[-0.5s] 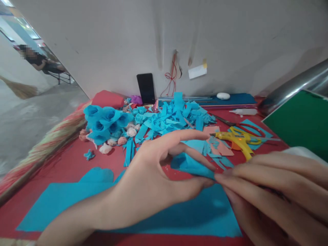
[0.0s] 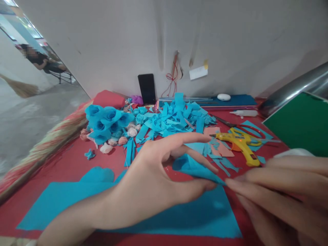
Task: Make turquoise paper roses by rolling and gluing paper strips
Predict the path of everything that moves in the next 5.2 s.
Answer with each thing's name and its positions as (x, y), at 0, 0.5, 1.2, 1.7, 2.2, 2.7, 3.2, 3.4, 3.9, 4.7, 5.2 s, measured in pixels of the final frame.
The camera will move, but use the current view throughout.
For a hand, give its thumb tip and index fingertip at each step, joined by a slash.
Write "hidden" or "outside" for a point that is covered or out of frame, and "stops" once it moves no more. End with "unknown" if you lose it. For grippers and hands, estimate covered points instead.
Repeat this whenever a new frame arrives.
rolled turquoise paper rose: (195, 168) (194, 165) (212, 156) (220, 162) (214, 160) (233, 175) (231, 162) (227, 154) (215, 151) (216, 147) (230, 145)
left hand: (214, 185)/(216, 138) (219, 187)/(222, 137) (233, 196)/(236, 193) (230, 185)/(234, 189) (228, 181)/(219, 210) (234, 202)/(240, 166) (232, 200)/(223, 171) (231, 198)/(221, 164) (217, 173)/(204, 185) (222, 177)/(209, 181) (210, 153)/(212, 165)

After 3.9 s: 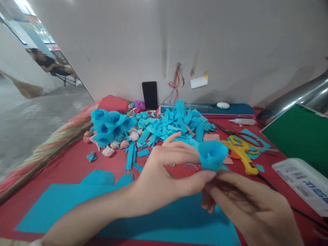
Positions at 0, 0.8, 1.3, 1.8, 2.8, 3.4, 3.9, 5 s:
rolled turquoise paper rose: (212, 156) (213, 153) (224, 152) (225, 155) (217, 159) (212, 154) (212, 151) (215, 149)
left hand: (213, 174)/(203, 184) (218, 178)/(208, 182) (208, 158)/(210, 167) (220, 179)/(220, 169) (221, 189)/(216, 179) (215, 180)/(211, 176) (223, 191)/(215, 175) (217, 178)/(212, 178)
right hand: (206, 184)/(206, 191) (205, 181)/(203, 192) (209, 176)/(208, 180) (212, 176)/(211, 175) (205, 180)/(205, 180) (197, 181)/(199, 182) (197, 178)/(199, 180) (201, 179)/(199, 183)

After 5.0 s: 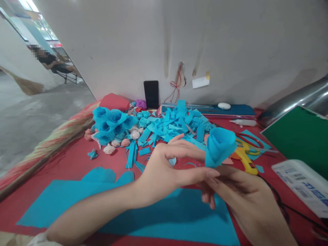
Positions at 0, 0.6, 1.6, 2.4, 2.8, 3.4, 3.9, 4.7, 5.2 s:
rolled turquoise paper rose: (219, 147) (216, 146) (220, 148) (218, 148) (217, 148) (218, 149) (220, 151) (222, 152) (225, 161)
left hand: (221, 174)/(215, 174) (219, 171)/(210, 175) (219, 176)/(214, 176) (219, 175)/(213, 177) (222, 177)/(211, 177) (220, 176)/(215, 174) (222, 178)/(214, 185) (227, 181)/(228, 190) (222, 178)/(219, 178)
right hand: (204, 175)/(203, 179) (201, 177)/(200, 179) (204, 178)/(202, 185) (202, 179)/(200, 184) (198, 179)/(198, 186) (198, 182)/(198, 188) (199, 184)/(198, 190) (205, 184)/(200, 183) (227, 169)/(223, 157)

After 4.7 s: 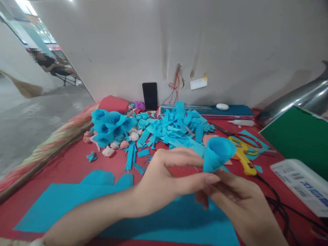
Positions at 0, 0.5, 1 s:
rolled turquoise paper rose: (217, 154) (220, 163) (225, 172)
left hand: (221, 183)/(222, 192) (217, 180)/(214, 180) (213, 176)/(211, 174)
right hand: (201, 186)/(196, 185) (222, 170)/(218, 158) (244, 182)/(245, 179)

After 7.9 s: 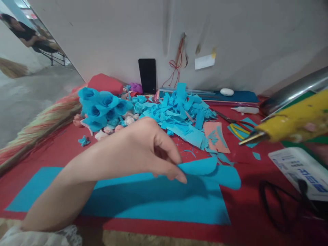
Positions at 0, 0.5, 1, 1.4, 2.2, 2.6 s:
rolled turquoise paper rose: (199, 167) (207, 158) hidden (243, 119) (270, 146) (277, 155)
turquoise paper petal: (225, 177) (232, 167) hidden (280, 102) hidden hidden
left hand: (186, 179)/(176, 180) (201, 173)/(189, 178) unknown

